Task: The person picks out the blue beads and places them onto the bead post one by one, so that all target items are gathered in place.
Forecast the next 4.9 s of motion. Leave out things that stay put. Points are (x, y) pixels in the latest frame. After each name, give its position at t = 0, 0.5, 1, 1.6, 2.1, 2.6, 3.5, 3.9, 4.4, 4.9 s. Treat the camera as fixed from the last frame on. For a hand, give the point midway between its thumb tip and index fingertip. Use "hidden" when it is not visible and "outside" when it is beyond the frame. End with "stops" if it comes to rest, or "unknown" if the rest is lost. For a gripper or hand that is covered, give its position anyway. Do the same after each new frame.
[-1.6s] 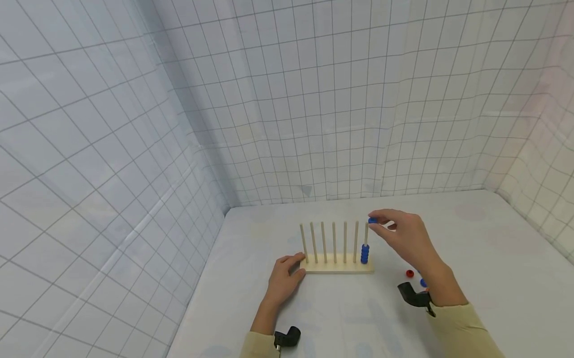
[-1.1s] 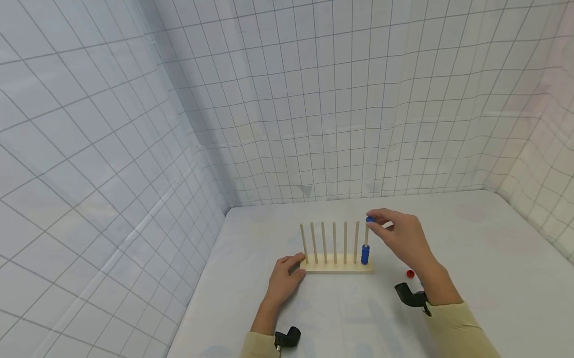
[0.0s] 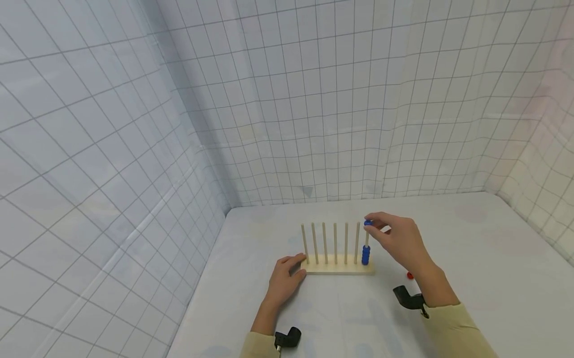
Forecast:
blue bead: (369, 223) (368, 224) (368, 227) (368, 230) (368, 232) (367, 234) (368, 238) stops
right hand: (356, 224) (356, 226) (357, 227) (357, 230) (356, 232) (356, 235) (356, 239) (355, 240) stops

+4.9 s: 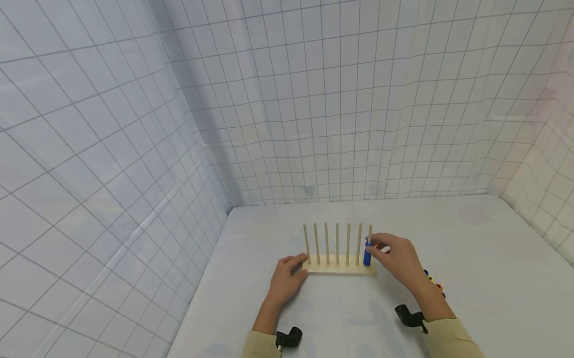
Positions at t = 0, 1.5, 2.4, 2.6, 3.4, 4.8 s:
right hand: (357, 245) (375, 248) (404, 259) (408, 262) (410, 272) (407, 269)

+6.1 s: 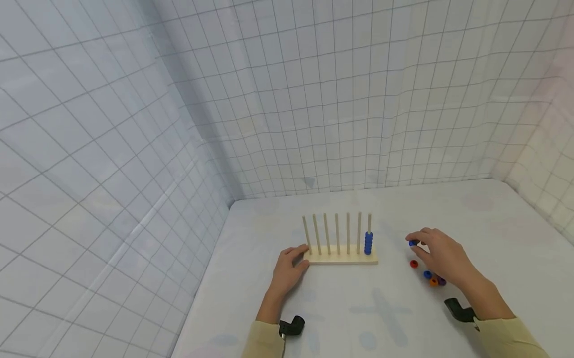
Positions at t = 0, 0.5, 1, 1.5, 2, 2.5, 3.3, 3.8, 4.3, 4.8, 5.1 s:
blue bead: (413, 243) (409, 239) (405, 235) (401, 230) (396, 226) (390, 222) (382, 215) (377, 212) (372, 210) stops
right hand: (399, 246) (394, 242) (391, 237) (388, 233) (382, 228) (376, 223) (369, 217) (364, 212) (359, 212) stops

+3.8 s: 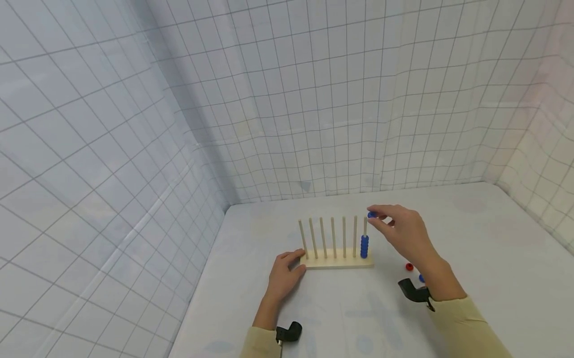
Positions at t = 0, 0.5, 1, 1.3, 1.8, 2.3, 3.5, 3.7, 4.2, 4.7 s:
blue bead: (372, 215) (368, 213) (366, 214) (366, 215) (365, 218) (365, 220) (365, 224) (365, 225) stops
right hand: (360, 215) (355, 215) (353, 215) (352, 217) (352, 220) (352, 221) (354, 225) stops

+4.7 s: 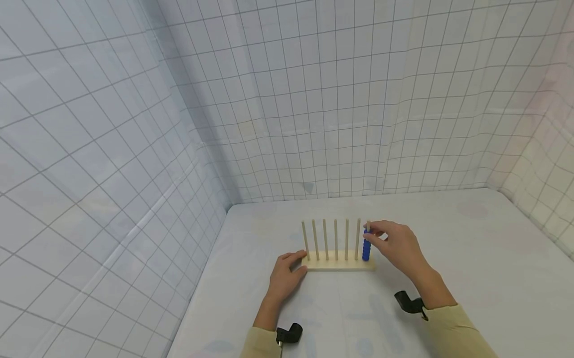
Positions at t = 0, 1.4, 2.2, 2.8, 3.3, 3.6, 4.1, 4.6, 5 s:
right hand: (356, 232) (356, 238) (363, 236) (379, 245) (395, 255) (405, 261) (411, 275) (411, 282) (410, 283)

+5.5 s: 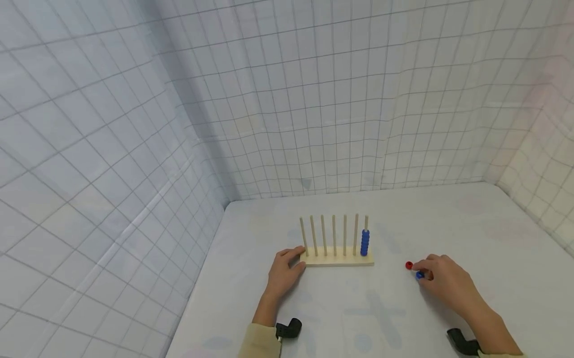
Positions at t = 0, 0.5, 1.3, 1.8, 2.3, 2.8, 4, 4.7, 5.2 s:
blue bead: (420, 274) (419, 269) (408, 256) (401, 248) (396, 241) (389, 232) (377, 215) (373, 211) (369, 211)
right hand: (407, 276) (405, 271) (393, 259) (388, 250) (383, 243) (375, 234) (365, 216) (360, 212) (356, 212)

